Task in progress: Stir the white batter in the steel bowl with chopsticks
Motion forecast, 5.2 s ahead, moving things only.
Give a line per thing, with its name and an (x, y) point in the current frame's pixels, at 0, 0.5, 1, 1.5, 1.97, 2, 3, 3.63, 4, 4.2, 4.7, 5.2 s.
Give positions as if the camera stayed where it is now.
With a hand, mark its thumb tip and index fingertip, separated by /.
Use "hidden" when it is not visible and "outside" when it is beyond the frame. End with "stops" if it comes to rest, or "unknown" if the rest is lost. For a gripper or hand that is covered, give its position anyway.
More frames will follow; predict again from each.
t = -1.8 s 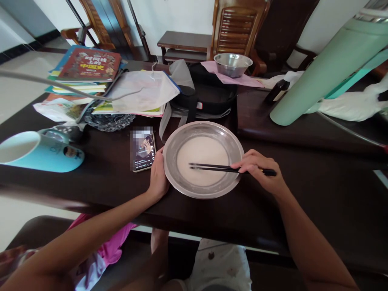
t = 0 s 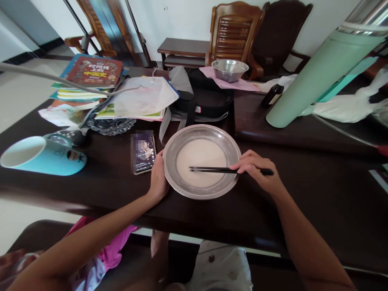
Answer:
pair of black chopsticks: (231, 171) (238, 163) (239, 169) (231, 166) (243, 162) (245, 164) (238, 164) (233, 165) (234, 164) (237, 172) (235, 165) (242, 170)
right hand: (244, 164)/(238, 174) (246, 160)/(240, 170) (249, 160)/(241, 173) (244, 163)/(239, 172) (252, 156)/(245, 169) (253, 156)/(246, 170) (249, 160)/(243, 171) (246, 162)/(240, 172) (246, 162)/(241, 172) (250, 161)/(244, 175) (247, 161)/(240, 172) (252, 159)/(244, 174)

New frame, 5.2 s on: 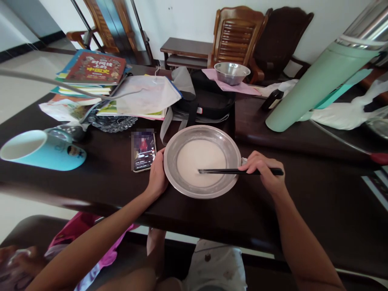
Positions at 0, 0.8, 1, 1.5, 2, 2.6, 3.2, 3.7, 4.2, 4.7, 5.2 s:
pair of black chopsticks: (241, 171) (235, 172) (242, 169) (230, 169) (236, 164) (231, 167) (232, 170) (235, 164) (241, 171) (229, 168) (241, 168)
right hand: (251, 161)/(243, 175) (247, 164)/(240, 176) (250, 161)/(243, 175) (244, 165)/(238, 174) (247, 162)/(240, 172) (243, 165)/(236, 174) (246, 164)/(239, 175) (245, 163)/(238, 172) (250, 161)/(242, 175) (242, 166)/(236, 175) (249, 161)/(242, 174)

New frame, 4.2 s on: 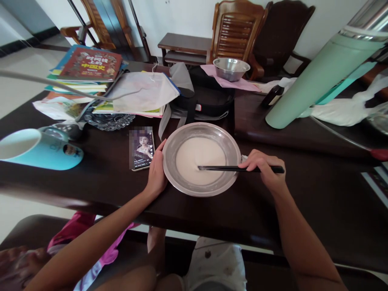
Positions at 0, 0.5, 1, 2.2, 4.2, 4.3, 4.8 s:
pair of black chopsticks: (241, 168) (229, 166) (240, 166) (228, 167) (236, 161) (241, 166) (228, 166)
right hand: (250, 159)/(241, 172) (241, 163)/(235, 172) (249, 158)/(241, 171) (242, 163)/(236, 172) (245, 160)/(238, 169) (249, 158)/(241, 171) (241, 163)/(235, 172)

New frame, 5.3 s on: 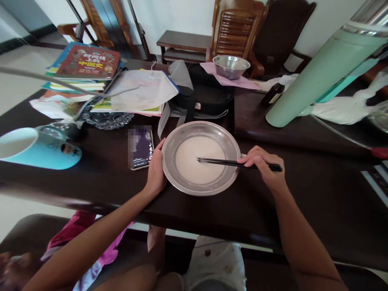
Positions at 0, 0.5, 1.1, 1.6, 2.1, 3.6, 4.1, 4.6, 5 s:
pair of black chopsticks: (239, 164) (230, 168) (239, 163) (230, 167) (236, 161) (235, 168) (231, 161) (240, 164) (237, 166)

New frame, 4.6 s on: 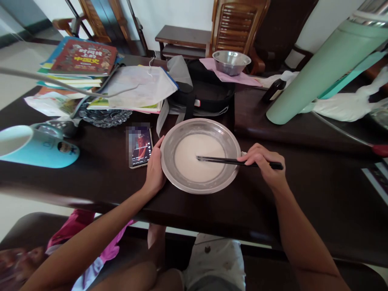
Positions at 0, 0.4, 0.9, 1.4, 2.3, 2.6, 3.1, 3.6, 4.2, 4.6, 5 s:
pair of black chopsticks: (239, 162) (237, 164) (228, 162) (238, 162) (230, 161) (228, 167) (235, 160) (236, 167) (238, 161) (239, 164) (236, 167)
right hand: (247, 155)/(239, 167) (245, 157)/(238, 168) (239, 162)/(235, 169) (245, 157)/(238, 168) (241, 160)/(235, 168) (240, 162)/(234, 171) (244, 158)/(237, 167) (247, 158)/(240, 171) (247, 155)/(240, 167) (248, 155)/(240, 169) (247, 158)/(239, 171)

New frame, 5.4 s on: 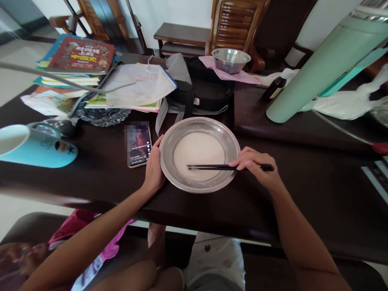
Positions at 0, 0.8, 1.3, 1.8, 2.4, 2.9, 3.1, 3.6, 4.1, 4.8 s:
pair of black chopsticks: (230, 167) (230, 160) (239, 166) (226, 164) (237, 166) (227, 163) (240, 163) (227, 164) (237, 159) (233, 158)
right hand: (243, 161)/(236, 171) (240, 160)/(235, 168) (248, 157)/(239, 170) (238, 162)/(233, 170) (248, 156)/(239, 170) (239, 161)/(233, 169) (250, 154)/(241, 169) (238, 162)/(233, 169) (245, 155)/(238, 165) (242, 157)/(235, 165)

